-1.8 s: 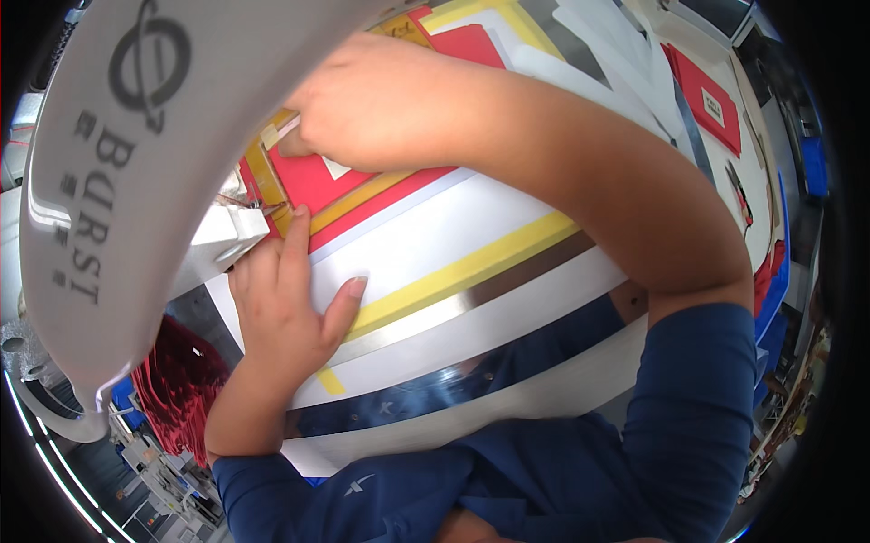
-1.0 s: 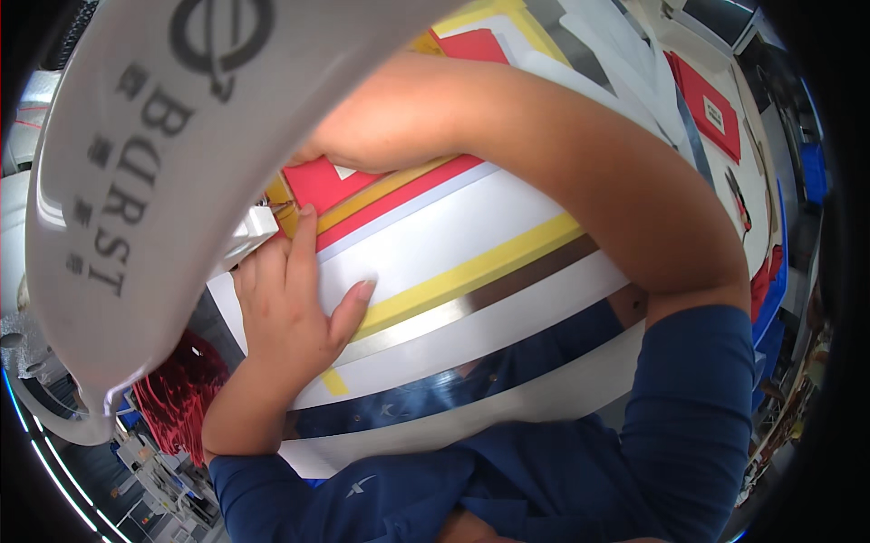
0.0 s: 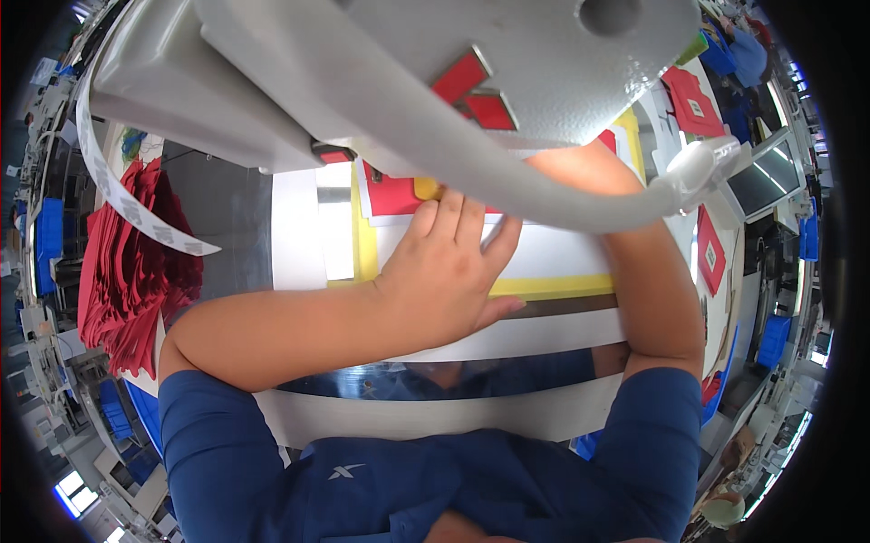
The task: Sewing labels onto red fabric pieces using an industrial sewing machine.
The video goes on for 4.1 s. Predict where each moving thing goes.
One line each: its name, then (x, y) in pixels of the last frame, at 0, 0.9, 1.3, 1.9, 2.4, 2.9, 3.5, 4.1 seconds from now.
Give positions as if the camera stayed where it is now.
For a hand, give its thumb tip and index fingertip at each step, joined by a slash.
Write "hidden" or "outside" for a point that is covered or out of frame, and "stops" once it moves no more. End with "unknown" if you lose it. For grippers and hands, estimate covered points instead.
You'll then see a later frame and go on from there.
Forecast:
red fabric piece with white label: (476, 187) (494, 196) (497, 193) (482, 198) (476, 222) (488, 207) (493, 209) (498, 211)
left hand: (512, 303)/(511, 214) (526, 312)/(512, 207) (524, 311)/(508, 203) (518, 355)/(517, 245) (501, 390)/(517, 292) (469, 368)/(499, 285) unknown
right hand: (497, 167)/(502, 151) (487, 151)/(477, 136) (489, 175)/(477, 159) (489, 175)/(473, 157) (489, 209)/(462, 179) (719, 171)/(733, 166) (711, 222)/(721, 219) (632, 199)/(632, 171)

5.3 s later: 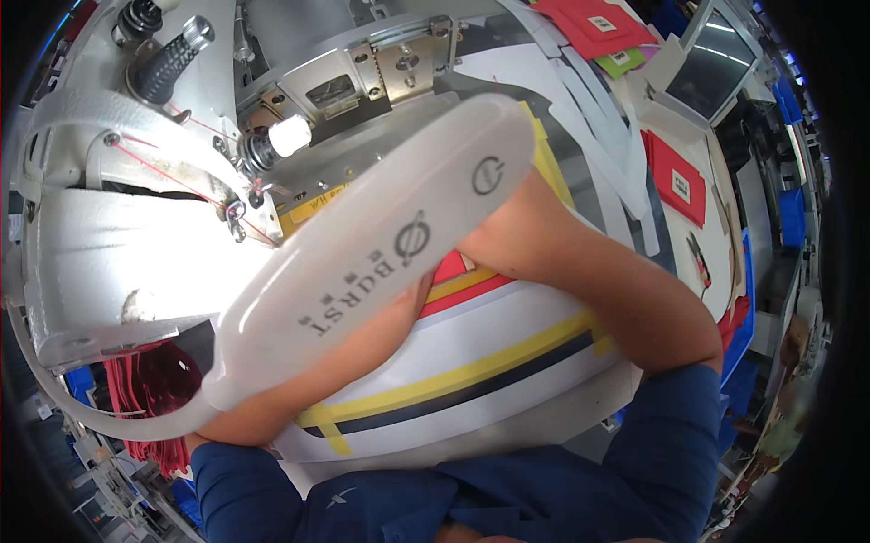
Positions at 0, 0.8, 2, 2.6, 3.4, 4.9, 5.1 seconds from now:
red fabric piece with white label: (446, 269) (366, 252) (319, 248) (404, 245) (406, 236) (401, 257) (399, 259)
left hand: (426, 267)/(427, 238) (460, 332)/(418, 235) (448, 296)/(423, 209) (434, 297)/(426, 242) (441, 286)/(427, 232) (400, 326)/(377, 257) (396, 325)/(376, 259)
right hand: (439, 214)/(440, 193) (447, 194)/(451, 187) (470, 251)/(465, 229) (474, 266)/(469, 246) (471, 279)/(461, 269) (478, 243)/(449, 213) (478, 242)/(450, 213)

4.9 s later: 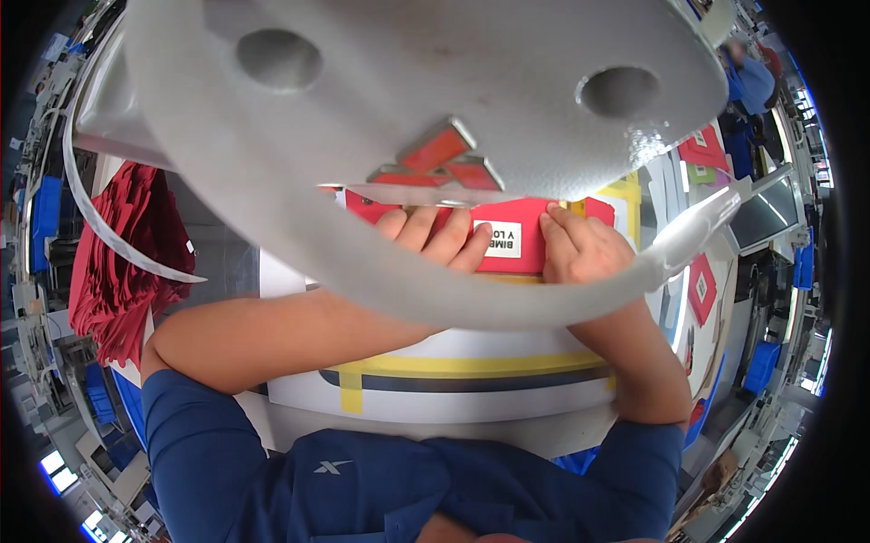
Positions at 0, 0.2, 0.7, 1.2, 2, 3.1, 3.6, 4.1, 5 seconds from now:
red fabric piece with white label: (492, 239) (489, 240) (439, 235) (429, 237) (421, 249) (407, 232) (395, 240) (396, 250) (418, 231)
left hand: (457, 301)/(477, 229) (455, 299)/(474, 230) (444, 315)/(471, 251) (406, 313)/(426, 241) (395, 285)/(409, 228) (388, 255)/(419, 212) (382, 256)/(400, 211) (388, 255)/(411, 210) (375, 198)/(402, 163)
right hand: (559, 257)/(550, 222) (558, 257)/(550, 222) (533, 256)/(531, 218) (493, 248)/(491, 219) (453, 255)/(451, 218) (462, 321)/(453, 303) (455, 323)/(449, 302) (448, 323)/(449, 305) (434, 282)/(438, 264)

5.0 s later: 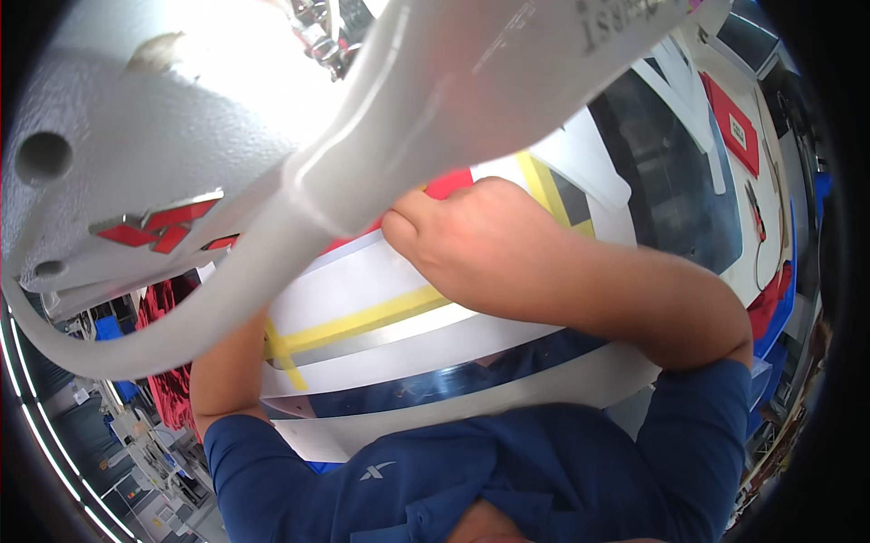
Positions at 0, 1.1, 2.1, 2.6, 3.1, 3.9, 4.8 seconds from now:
red fabric piece with white label: (394, 206) (347, 189) (424, 109) (311, 209) (355, 295) (393, 337) (359, 395)
left hand: (345, 196)/(350, 152) (276, 196)/(266, 175) (302, 161)/(290, 135) (260, 287)/(259, 271) (380, 404)/(335, 352) (399, 412)/(403, 394) (329, 421)/(324, 416)
right hand: (430, 250)/(426, 230) (470, 273)/(463, 249) (452, 281)/(445, 263) (476, 277)/(460, 268) (460, 268)/(468, 249) (476, 277)/(490, 230) (480, 256)/(494, 224)

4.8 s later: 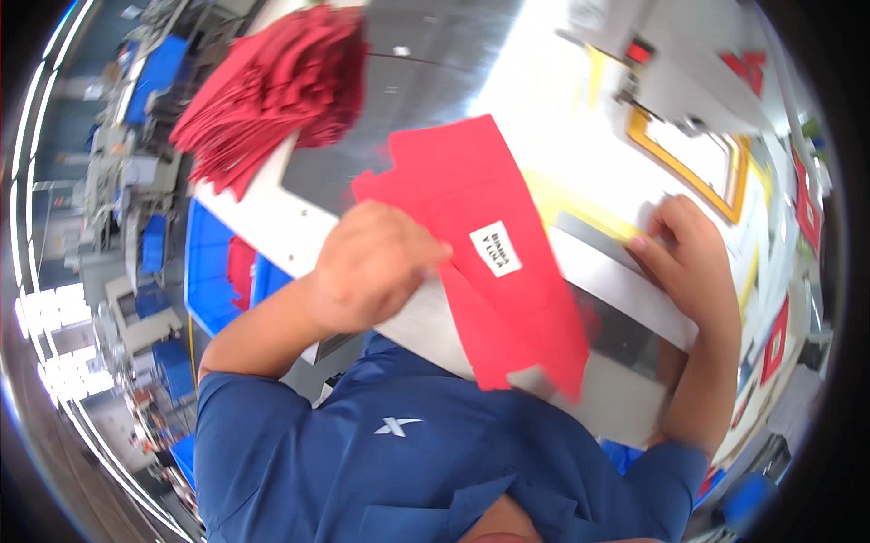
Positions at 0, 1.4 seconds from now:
left hand: (414, 255)/(434, 245) (439, 139)/(443, 104)
right hand: (639, 247)/(663, 238) (682, 247)/(697, 236)

